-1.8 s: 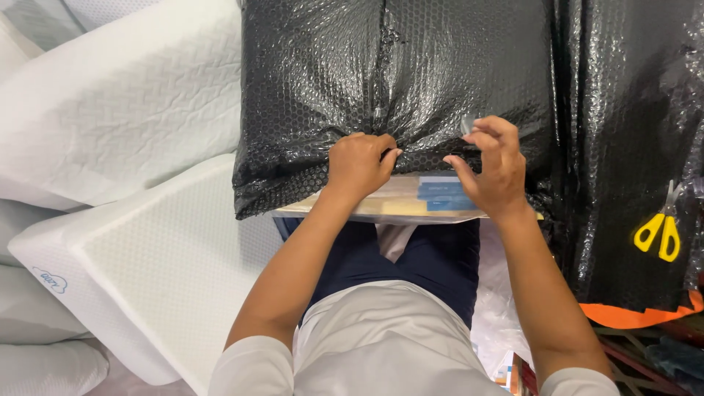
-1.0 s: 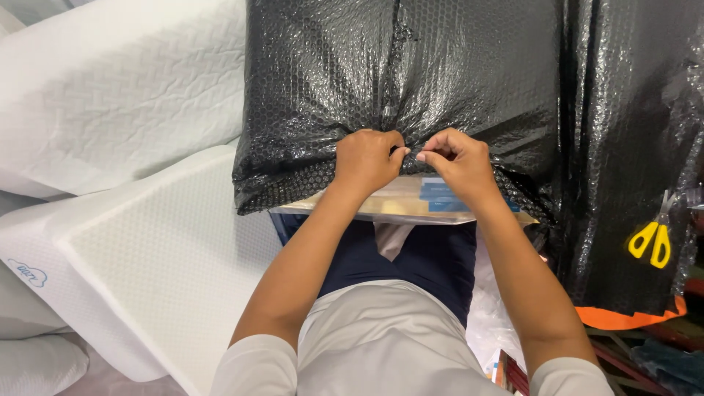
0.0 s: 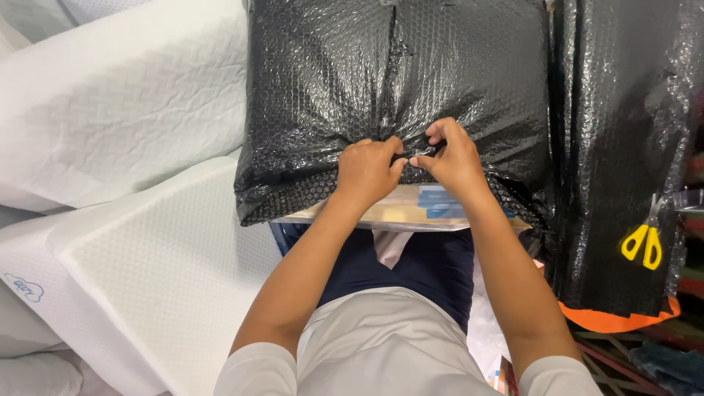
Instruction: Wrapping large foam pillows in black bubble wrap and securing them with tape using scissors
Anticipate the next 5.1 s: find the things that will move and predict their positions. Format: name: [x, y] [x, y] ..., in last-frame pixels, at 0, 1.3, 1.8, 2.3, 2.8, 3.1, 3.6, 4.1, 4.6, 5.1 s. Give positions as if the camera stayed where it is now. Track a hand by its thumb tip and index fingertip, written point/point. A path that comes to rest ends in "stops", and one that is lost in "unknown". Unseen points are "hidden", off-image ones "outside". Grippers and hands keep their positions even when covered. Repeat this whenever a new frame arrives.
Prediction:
pillow wrapped in black bubble wrap: [396, 93] [389, 88] [391, 86] [372, 82] [372, 72] stops
yellow-handled scissors: [646, 236] [646, 236] [646, 236] [646, 236] [643, 237] [638, 244] [630, 253] [664, 286] [629, 253] [616, 272]
left hand: [400, 163]/[399, 151] [387, 161]/[385, 155] [479, 201]/[473, 169] [481, 183]/[466, 165] [619, 198]/[634, 186] [687, 190]/[687, 174] [695, 200]/[687, 196] [634, 213]/[640, 204] [594, 231]/[598, 222] [574, 244]/[582, 228]
right hand: [417, 164]/[431, 137] [527, 230]/[523, 221] [524, 182]/[535, 181] [547, 186]/[562, 189] [631, 247]/[655, 255] [627, 257]/[651, 259] [624, 265]/[647, 269] [632, 265]/[683, 281] [599, 243]/[647, 265] [594, 250]/[638, 276]

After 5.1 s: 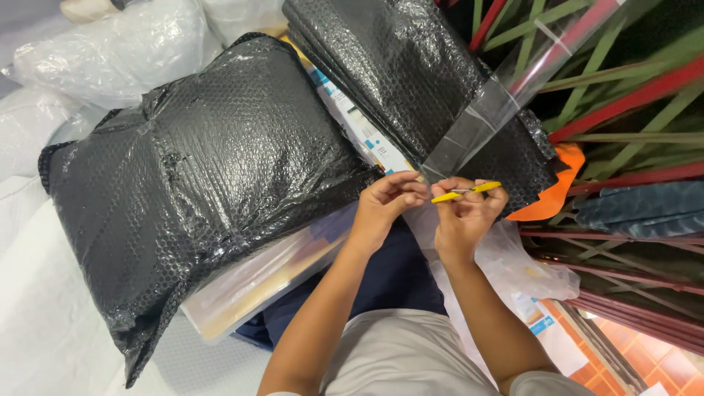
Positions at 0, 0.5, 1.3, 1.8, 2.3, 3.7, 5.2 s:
yellow-handled scissors: [466, 191] [455, 198] [451, 186] [455, 192] [455, 192] [442, 200] [493, 124]
piece of clear tape: hidden hidden hidden hidden hidden [405, 174] [365, 210]
left hand: [417, 195]/[417, 175] [417, 189]/[417, 183] [416, 194]/[412, 184] [416, 186]/[417, 182] [422, 191]/[418, 180] [406, 178]/[402, 169] [369, 213]/[361, 200]
right hand: [436, 187]/[482, 182] [424, 193]/[469, 187] [423, 190]/[469, 186] [428, 190]/[469, 183] [431, 192]/[468, 182] [440, 219]/[442, 210] [451, 163]/[446, 153]

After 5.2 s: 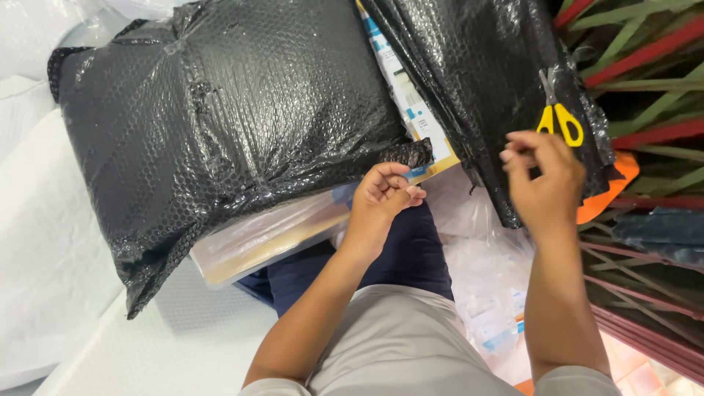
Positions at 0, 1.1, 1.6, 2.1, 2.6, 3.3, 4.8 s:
pillow wrapped in black bubble wrap: [225, 116] [225, 116] [249, 110] [252, 100] [255, 96] [251, 95] [232, 109]
piece of clear tape: [409, 185] [454, 198] [432, 124] [422, 122] [412, 123] [409, 114] [390, 116]
left hand: [414, 188]/[406, 173] [375, 203]/[367, 189] [376, 165]/[355, 140] [404, 125]/[381, 108] [390, 113]/[380, 115] stops
right hand: [513, 151]/[510, 139] [452, 208]/[469, 207] [411, 134]/[437, 120] [397, 126]/[425, 111] [396, 123]/[424, 110] [410, 119]/[422, 114] [395, 120]/[397, 111]

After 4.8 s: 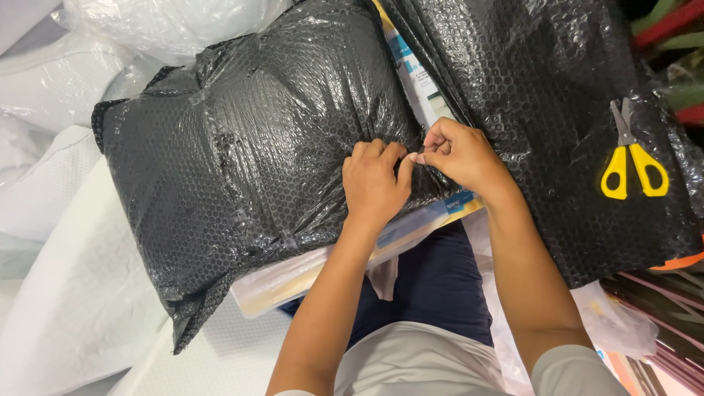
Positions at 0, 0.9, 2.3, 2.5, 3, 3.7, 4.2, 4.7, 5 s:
pillow wrapped in black bubble wrap: [255, 148] [258, 146] [272, 146] [269, 142] [249, 141] stops
yellow-handled scissors: [630, 157] [630, 157] [630, 157] [630, 157] [625, 158] [656, 203] [667, 197] [628, 239] [602, 250]
left hand: [414, 156]/[403, 159] [415, 166]/[400, 162] [323, 238]/[303, 213] [334, 233]/[318, 206] [417, 217]/[423, 196] [646, 76]/[637, 40] [614, 169]/[626, 163] [554, 205]/[569, 199] [565, 244]/[565, 224]
right hand: [425, 158]/[427, 147] [418, 151]/[427, 127] [413, 191]/[415, 165] [412, 202]/[393, 170] [606, 187]/[643, 187] [643, 216]/[675, 214] [611, 181]/outside [584, 229]/[642, 242] [563, 240]/[617, 246]

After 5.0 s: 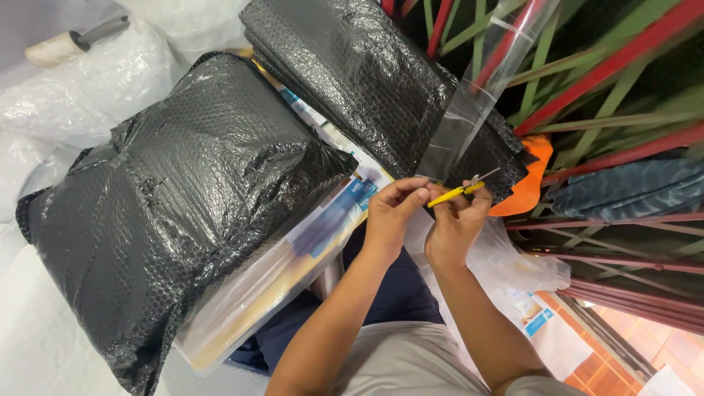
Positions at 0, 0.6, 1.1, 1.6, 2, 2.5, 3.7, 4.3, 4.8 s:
yellow-handled scissors: [460, 191] [450, 197] [458, 222] [438, 228] [434, 220] [430, 217] [437, 195] [462, 116] [430, 165]
piece of clear tape: hidden hidden hidden hidden hidden [392, 196] [361, 222] [272, 281] [251, 316]
left hand: [428, 191]/[425, 178] [414, 193]/[418, 190] [389, 196]/[393, 194] [385, 198]/[389, 194] [384, 197]/[388, 193] [389, 198]/[391, 195] [358, 221]/[359, 218] [266, 278]/[269, 277] [249, 320]/[236, 302]
right hand: [431, 192]/[466, 184] [423, 199]/[456, 189] [432, 232]/[458, 209] [444, 248]/[443, 239] [441, 240]/[439, 228] [433, 236]/[432, 224] [436, 215]/[450, 203] [458, 136]/[475, 136] [268, 325]/[252, 318]

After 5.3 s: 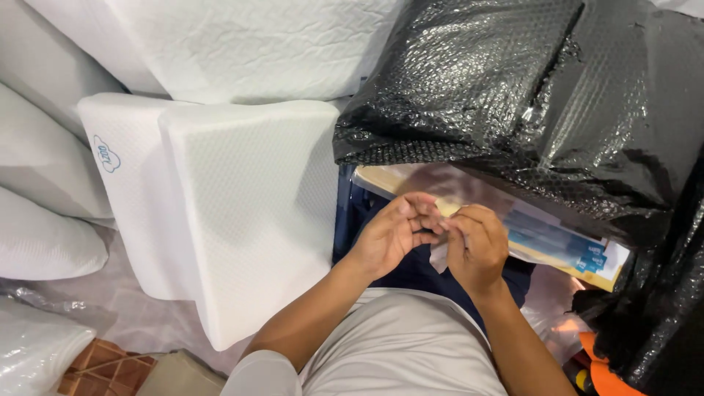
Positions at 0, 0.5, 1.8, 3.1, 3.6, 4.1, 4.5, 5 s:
pillow wrapped in black bubble wrap: [533, 99] [530, 97] [533, 76] [521, 65] [521, 66] [526, 66] stops
piece of clear tape: [444, 219] [444, 111] [367, 60] [374, 58] [376, 60] [382, 65] [382, 66] [391, 68]
left hand: [406, 207]/[431, 199] [343, 141]/[348, 121] [369, 75]/[375, 91] [381, 90]/[388, 73] [382, 88]/[385, 70] [386, 87]/[389, 70] stops
right hand: [447, 217]/[449, 222] [438, 140]/[452, 123] [368, 70]/[376, 29] [370, 48]/[375, 45] [372, 55]/[379, 51] [381, 59]/[392, 57] [384, 59]/[395, 56] [388, 46]/[403, 49]

